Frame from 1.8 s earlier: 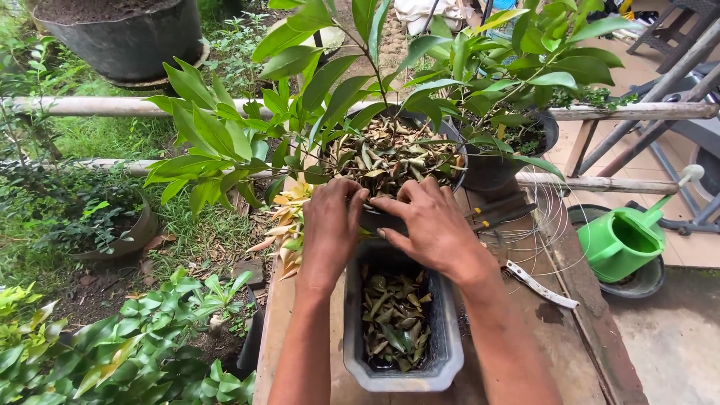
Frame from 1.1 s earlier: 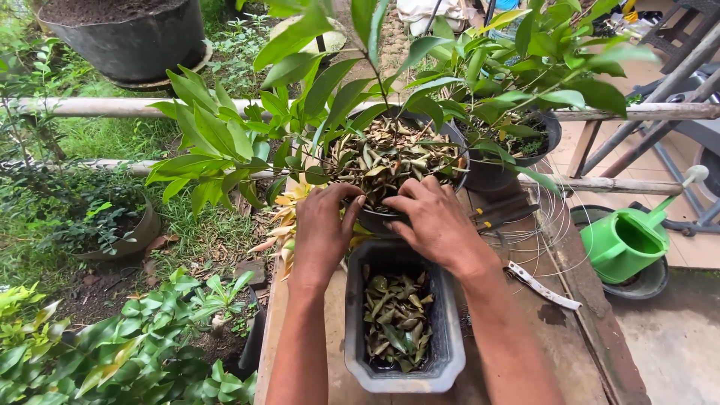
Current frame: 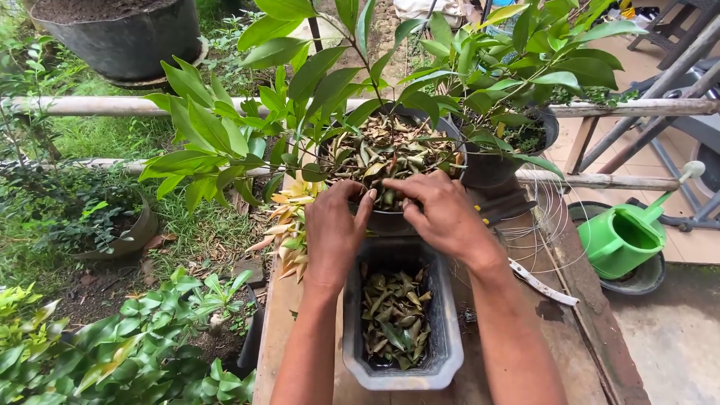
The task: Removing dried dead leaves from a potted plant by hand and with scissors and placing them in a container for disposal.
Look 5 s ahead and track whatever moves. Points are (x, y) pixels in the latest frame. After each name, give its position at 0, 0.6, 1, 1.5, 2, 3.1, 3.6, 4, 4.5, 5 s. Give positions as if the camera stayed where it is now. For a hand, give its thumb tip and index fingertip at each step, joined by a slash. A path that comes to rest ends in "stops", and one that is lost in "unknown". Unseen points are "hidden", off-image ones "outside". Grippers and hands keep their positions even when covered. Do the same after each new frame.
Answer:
pale green dried leaf: hidden (418, 205) (414, 320) hidden hidden hidden hidden hidden hidden hidden
left hand: (373, 191)/(367, 192) (373, 192)/(366, 194) (377, 192)/(371, 192) (385, 236)/(383, 222) (349, 202)/(355, 190) (373, 204)/(370, 203) (376, 203)/(372, 187) (373, 198)/(373, 186) (368, 193)/(369, 188) (367, 192)/(373, 187)
right hand: (404, 205)/(386, 186) (422, 206)/(407, 195) (423, 242)/(417, 234) (400, 197)/(400, 198) (402, 197)/(400, 195) (416, 204)/(401, 196) (434, 194)/(411, 190) (407, 202)/(384, 182) (441, 232)/(406, 235) (405, 198)/(373, 169)

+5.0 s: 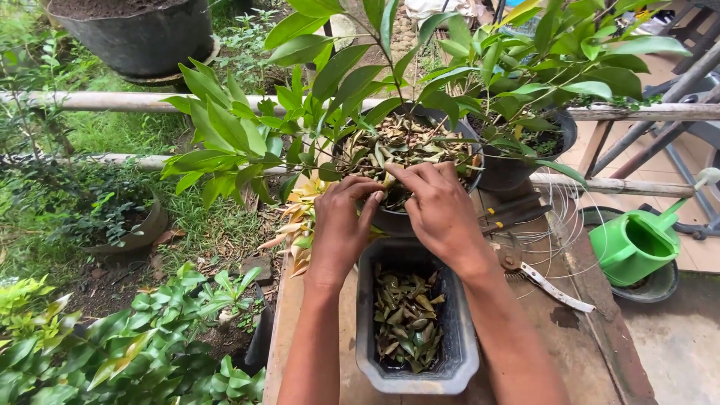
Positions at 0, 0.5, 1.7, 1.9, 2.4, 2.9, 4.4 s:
yellow dried leaf: (389, 179) (412, 182) hidden hidden hidden hidden hidden
left hand: (380, 192)/(386, 187) (373, 189)/(381, 187) (389, 204)/(384, 189) (395, 197)/(389, 185) (392, 191)/(392, 191) (392, 191)/(390, 189) (350, 188)/(358, 184)
right hand: (418, 199)/(386, 169) (450, 202)/(411, 179) (428, 196)/(403, 174) (455, 201)/(419, 184) (438, 252)/(429, 257) (427, 200)/(405, 179) (437, 257)/(435, 248)

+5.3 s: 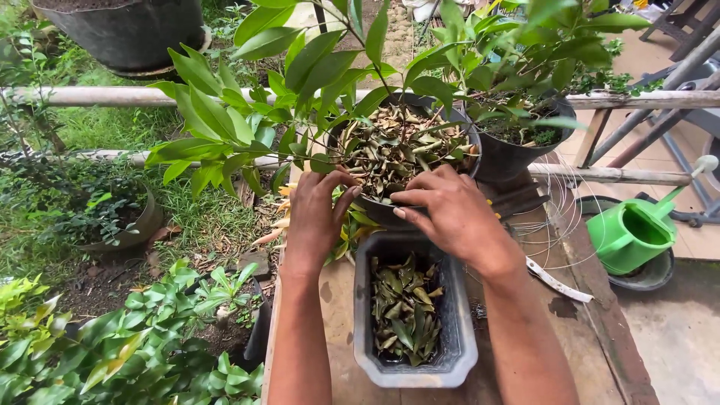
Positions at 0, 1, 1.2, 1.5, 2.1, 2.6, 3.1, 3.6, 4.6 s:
left hand: (355, 190)/(354, 190) (355, 180)/(355, 186) (383, 216)/(380, 214) (413, 252)/(411, 243) (380, 186)/(367, 189) (367, 181)/(376, 183) (311, 220)/(321, 214) (295, 308)/(285, 302) (372, 205)/(371, 193)
right hand: (399, 213)/(395, 204) (423, 204)/(404, 197) (414, 202)/(402, 201) (427, 195)/(406, 194) (450, 228)/(433, 237) (409, 210)/(381, 196) (406, 199)/(390, 191) (418, 192)/(419, 185) (394, 213)/(383, 184)

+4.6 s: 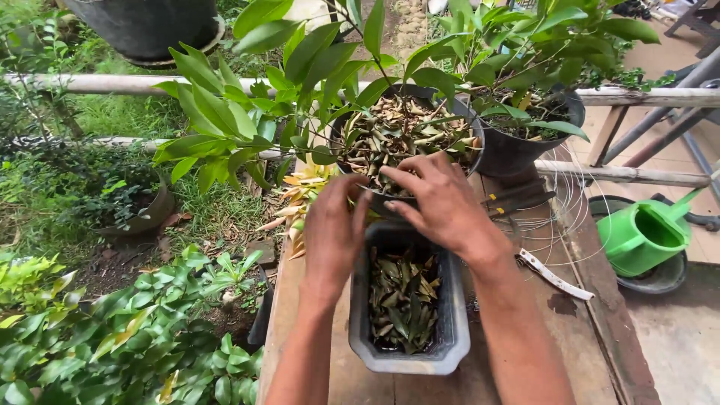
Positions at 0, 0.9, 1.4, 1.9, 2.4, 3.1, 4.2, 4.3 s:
left hand: (370, 194)/(370, 182) (391, 194)/(389, 192) (397, 225)/(396, 224) (393, 205)/(397, 187) (396, 198)/(398, 187) (380, 199)/(385, 188) (381, 191)/(383, 182) (377, 191)/(379, 180)
right hand: (393, 203)/(383, 175) (429, 173)/(424, 168) (465, 184)/(442, 168) (454, 187)/(431, 169) (472, 230)/(433, 224) (463, 192)/(430, 179) (444, 192)/(417, 174) (452, 189)/(421, 174)

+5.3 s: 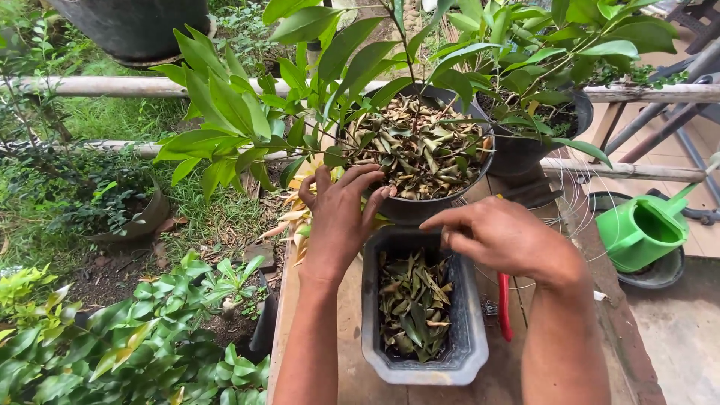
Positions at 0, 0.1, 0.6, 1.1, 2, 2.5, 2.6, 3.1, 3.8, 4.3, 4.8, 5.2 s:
left hand: (389, 190)/(387, 177) (384, 187)/(383, 176) (395, 194)/(402, 192) (409, 266)/(413, 255) (346, 176)/(347, 150) (358, 178)/(348, 169) (349, 181)/(350, 162) (353, 185)/(355, 166) (372, 186)/(361, 171) (364, 170)/(356, 160) (383, 184)/(384, 181) (421, 219)/(425, 212)
right hand: (452, 235)/(431, 239) (453, 211)/(431, 210) (449, 189)/(424, 178) (446, 228)/(432, 219) (449, 202)/(418, 189) (441, 275)/(432, 272) (423, 236)/(418, 211) (411, 183)/(413, 173) (424, 262)/(420, 252) (429, 301)/(421, 277) (470, 201)/(447, 178) (475, 186)/(446, 172)

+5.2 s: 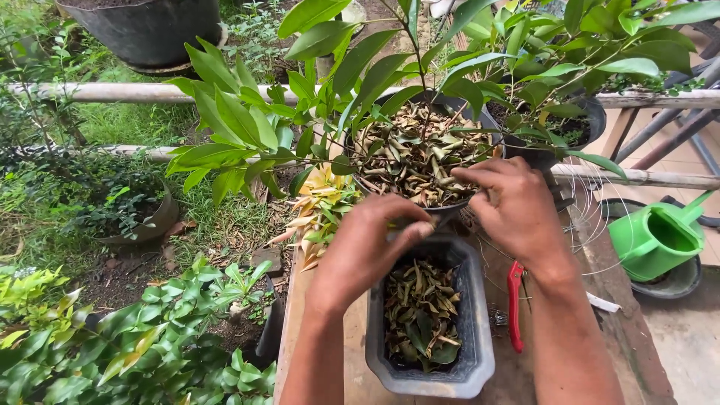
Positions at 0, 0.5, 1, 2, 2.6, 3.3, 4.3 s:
dark green dried leaf: hidden hidden hidden (432, 211) (436, 258) hidden hidden
left hand: (429, 228)/(432, 221) (419, 220)/(411, 214) (412, 211)/(411, 192) (417, 207)/(427, 202) (429, 271)/(430, 246) (424, 209)/(420, 186) (426, 211)/(410, 176)
right hand: (484, 194)/(454, 180) (489, 227)/(449, 222) (480, 209)/(455, 192) (457, 255)/(453, 255) (444, 260)/(442, 255) (451, 207)/(426, 178) (454, 250)/(463, 254)

